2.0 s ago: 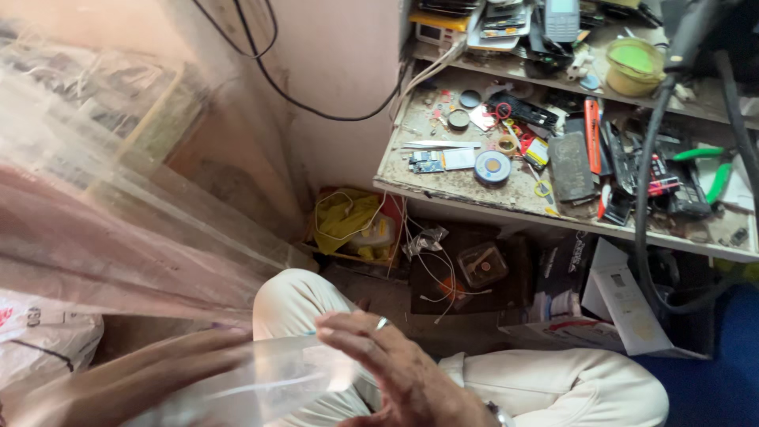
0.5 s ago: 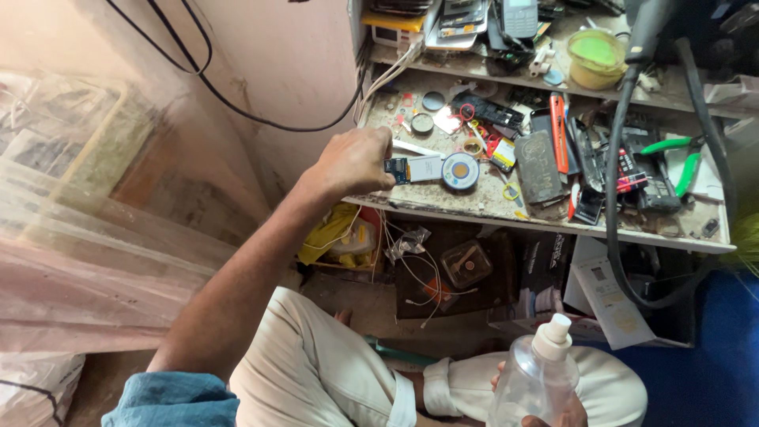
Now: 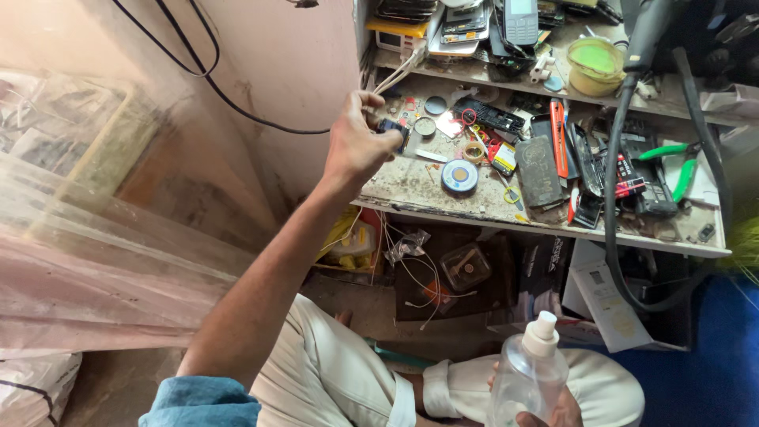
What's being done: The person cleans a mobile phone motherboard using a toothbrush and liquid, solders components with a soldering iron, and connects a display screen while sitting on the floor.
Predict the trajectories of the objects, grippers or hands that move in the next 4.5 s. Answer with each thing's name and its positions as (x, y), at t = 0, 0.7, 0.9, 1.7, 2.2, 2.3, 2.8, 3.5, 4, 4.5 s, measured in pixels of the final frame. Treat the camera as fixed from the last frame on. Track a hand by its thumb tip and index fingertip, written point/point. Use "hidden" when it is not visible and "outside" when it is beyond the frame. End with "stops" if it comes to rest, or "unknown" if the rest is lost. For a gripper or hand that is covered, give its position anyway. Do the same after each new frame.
clear plastic spray bottle: (528, 377) (514, 376) (490, 361) (487, 346) (475, 304) (468, 302) (453, 295) (478, 380) (481, 374) (441, 133)
blue phone motherboard with attached display: (394, 132) (403, 209) (417, 256) (418, 288) (423, 289) (422, 287) (421, 282) (382, 289) (346, 276) (326, 283)
left hand: (394, 138)/(378, 108) (400, 204)/(380, 158) (414, 247)/(399, 213) (416, 283)/(393, 232) (423, 288)/(393, 225) (421, 286)/(391, 223) (422, 284)/(386, 219) (382, 283)/(347, 225) (342, 273)/(305, 228) (322, 282)/(290, 240)
right hand: (530, 391)/(526, 340) (522, 400)/(508, 334) (489, 385)/(492, 316) (502, 331)/(488, 270) (444, 306)/(478, 249) (442, 302)/(462, 251) (432, 295)/(436, 249) (448, 372)/(489, 302) (473, 383)/(486, 323) (402, 179)/(439, 130)

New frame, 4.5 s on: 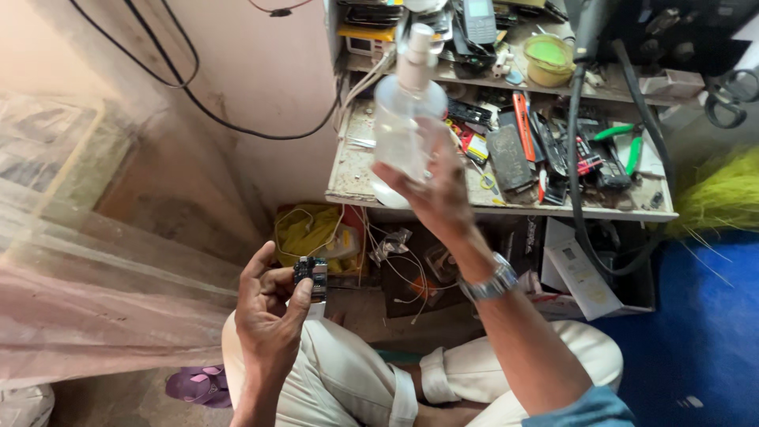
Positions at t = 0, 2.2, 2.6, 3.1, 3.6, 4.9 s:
blue phone motherboard with attached display: (311, 285) (363, 310) (374, 310) (371, 311) (375, 314) (390, 283)
red and white toothbrush: (542, 181) (542, 181) (542, 181) (542, 181) hidden (551, 104)
black phone housing frame: (548, 142) (548, 142) (548, 142) (533, 151) (504, 144) (495, 142)
left hand: (306, 283)/(269, 246) (359, 310)/(337, 278) (370, 311)/(350, 279) (369, 313)/(349, 278) (372, 315)/(353, 280) (386, 284)/(386, 268)

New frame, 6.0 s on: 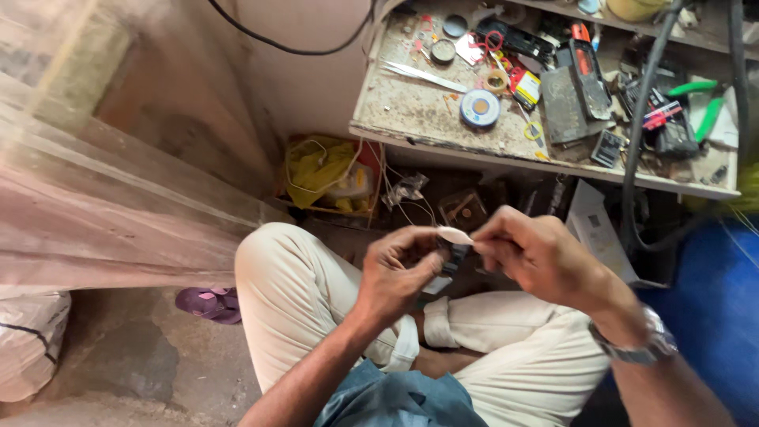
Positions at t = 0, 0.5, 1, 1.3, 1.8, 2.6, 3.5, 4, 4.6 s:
blue phone motherboard with attached display: (446, 263) (448, 262) (447, 263) (428, 250) (435, 251) (423, 249) (418, 239) stops
red and white toothbrush: (498, 249) (496, 257) (503, 259) (539, 253) (519, 239) (510, 237) (583, 216) (574, 232) (635, 173)
left hand: (440, 254)/(443, 237) (437, 258)/(443, 242) (439, 257)/(443, 243) (422, 248)/(425, 233) (434, 245)/(437, 234) (421, 243)/(424, 228) (413, 233)/(415, 217) (414, 231)/(415, 218) (415, 240)/(411, 229)
right hand: (484, 248)/(486, 241) (474, 255)/(476, 246) (475, 252)/(475, 248) (519, 250)/(518, 247) (494, 241)/(489, 225) (477, 233)/(462, 219) (581, 213)/(583, 188) (570, 220)/(570, 199) (627, 177)/(633, 161)

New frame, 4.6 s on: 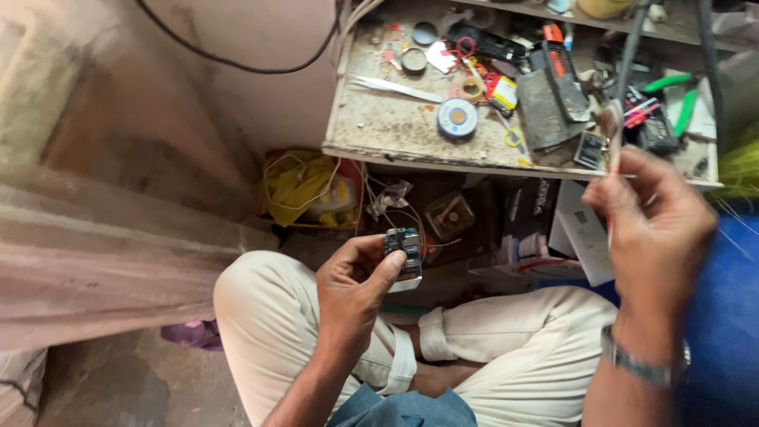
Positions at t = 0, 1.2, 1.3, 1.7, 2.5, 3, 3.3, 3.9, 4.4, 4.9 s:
blue phone motherboard with attached display: (403, 257) (398, 224) (398, 218) (390, 138) (398, 135) stops
red and white toothbrush: (613, 172) (593, 125) (593, 125) (593, 125) (593, 125) (593, 125) (593, 125) (593, 125) (593, 125) hidden
orange utility knife: (557, 61) (557, 61) (557, 61) (557, 61) (557, 61) (557, 61) (559, 73) (540, 39) (440, 104) (394, 146)
black phone housing frame: (566, 81) (566, 81) (566, 81) (566, 81) (566, 81) (602, 95) hidden hidden hidden hidden
left hand: (397, 258)/(392, 245) (379, 224)/(363, 222) (380, 219)/(364, 217) (376, 156)/(370, 149) (368, 174)/(352, 169) (354, 174)/(340, 163) (361, 160)/(340, 126) (363, 162)/(343, 125) (357, 158)/(356, 141) (358, 159)/(357, 144)
right hand: (606, 176)/(610, 160) (454, 229)/(455, 201) (446, 222)/(447, 190) (428, 122)/(425, 98) (589, 142)/(603, 132) (574, 126)/(611, 104) (549, 75)/(572, 68) (549, 40)/(564, 40) (476, 138)/(467, 130) (393, 174)/(394, 159)

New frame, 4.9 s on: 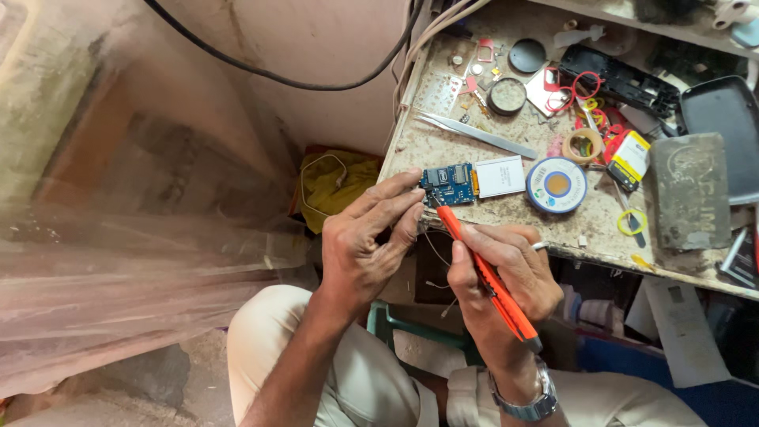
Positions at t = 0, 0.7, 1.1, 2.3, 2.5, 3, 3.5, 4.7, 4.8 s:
orange utility knife: (487, 274) (479, 273) (470, 271) (460, 280) stops

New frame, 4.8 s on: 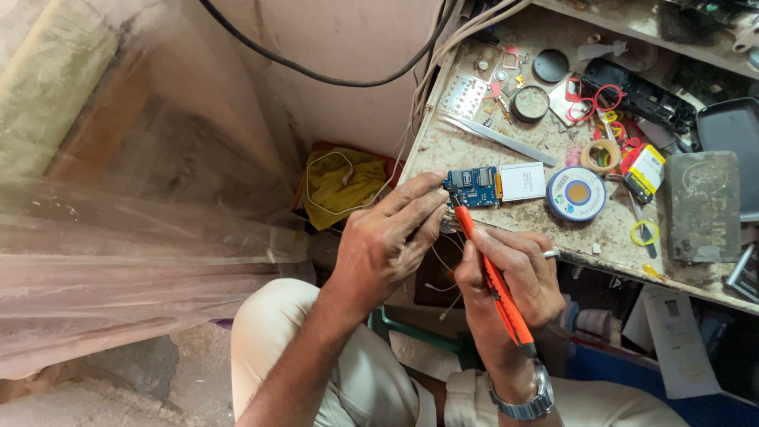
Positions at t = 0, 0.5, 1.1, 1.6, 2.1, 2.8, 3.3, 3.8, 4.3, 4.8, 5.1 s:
blue phone motherboard with attached display: (496, 184) (496, 184) (496, 184) (496, 184) (496, 184) (496, 184) (496, 184) (496, 184) (490, 190) (512, 175) (483, 264)
orange utility knife: (493, 278) (493, 279) (498, 282) (498, 280) (495, 276) (496, 281) (574, 304) (708, 256) (680, 187) stops
left hand: (440, 215)/(443, 194) (439, 215)/(443, 194) (440, 215)/(443, 193) (440, 215)/(444, 194) (440, 215)/(443, 194) (439, 214)/(442, 193) (438, 211)/(438, 194) (428, 238)/(420, 229) (435, 237)/(433, 226) (452, 247)/(435, 206) (479, 269)/(479, 261)
right hand: (472, 238)/(480, 230) (472, 239)/(479, 233) (475, 241)/(484, 234) (475, 241)/(483, 234) (473, 239)/(481, 230) (474, 241)/(481, 233) (541, 268)/(555, 261) (669, 242)/(692, 213) (490, 206)/(488, 161) (512, 200)/(520, 176) (509, 275)/(516, 250)

